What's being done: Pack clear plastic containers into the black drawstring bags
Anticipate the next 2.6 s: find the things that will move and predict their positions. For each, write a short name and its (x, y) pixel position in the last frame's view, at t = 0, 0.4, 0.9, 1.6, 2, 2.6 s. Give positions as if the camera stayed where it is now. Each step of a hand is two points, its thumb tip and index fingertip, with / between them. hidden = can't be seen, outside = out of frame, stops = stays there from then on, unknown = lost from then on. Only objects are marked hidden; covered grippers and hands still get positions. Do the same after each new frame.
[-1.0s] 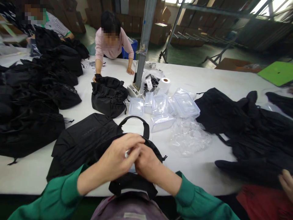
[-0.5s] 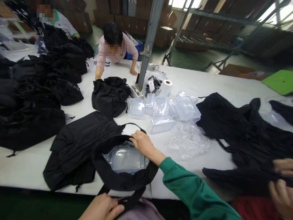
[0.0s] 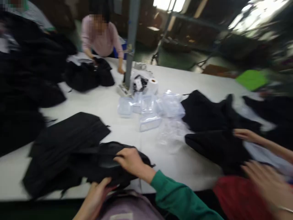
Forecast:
black drawstring bag: (110, 165) (115, 170) (116, 157) (117, 158) (122, 161) (113, 160)
left hand: (111, 176)/(112, 171) (112, 178)/(113, 176) (118, 163)/(120, 169) (119, 154)/(121, 160) (81, 156)/(83, 156) (102, 152)/(107, 153)
right hand: (119, 154)/(120, 154) (117, 157)/(115, 160) (120, 160)/(118, 166) (122, 157)/(116, 158) (144, 149)/(144, 143) (123, 159)/(122, 155)

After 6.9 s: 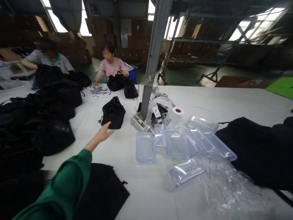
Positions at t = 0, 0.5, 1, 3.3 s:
black drawstring bag: (114, 114) (107, 118) stops
black drawstring bag: (103, 189) outside outside outside
left hand: (111, 131)/(109, 123) outside outside outside

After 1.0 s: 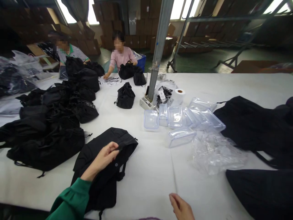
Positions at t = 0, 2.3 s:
black drawstring bag: (108, 162) (133, 190)
left hand: (118, 153)/(119, 151) (135, 159)/(133, 163)
right hand: (171, 195)/(168, 196) (161, 203)/(151, 198)

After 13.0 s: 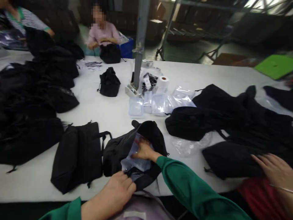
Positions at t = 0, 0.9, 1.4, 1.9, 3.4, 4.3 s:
black drawstring bag: (133, 154) (124, 166) (127, 168) (125, 179) (125, 166) (125, 164)
clear plastic container: (136, 158) (120, 162) (118, 164) hidden (120, 163) hidden
left hand: (129, 194)/(130, 195) (127, 196)/(125, 190) (124, 198)/(122, 186) (102, 203)/(110, 200) (111, 178)/(120, 185) (125, 174)/(128, 187)
right hand: (128, 158)/(131, 141) (122, 177)/(115, 155) (120, 176)/(116, 157) unknown

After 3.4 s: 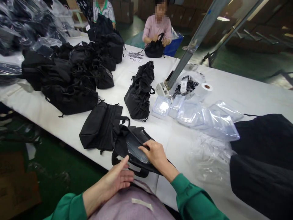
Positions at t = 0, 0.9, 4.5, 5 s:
left hand: (127, 155)/(130, 166) (138, 159)/(138, 171) unknown
right hand: (140, 147)/(143, 147) (143, 157)/(137, 158) (156, 120)/(161, 117) (142, 105)/(143, 108)

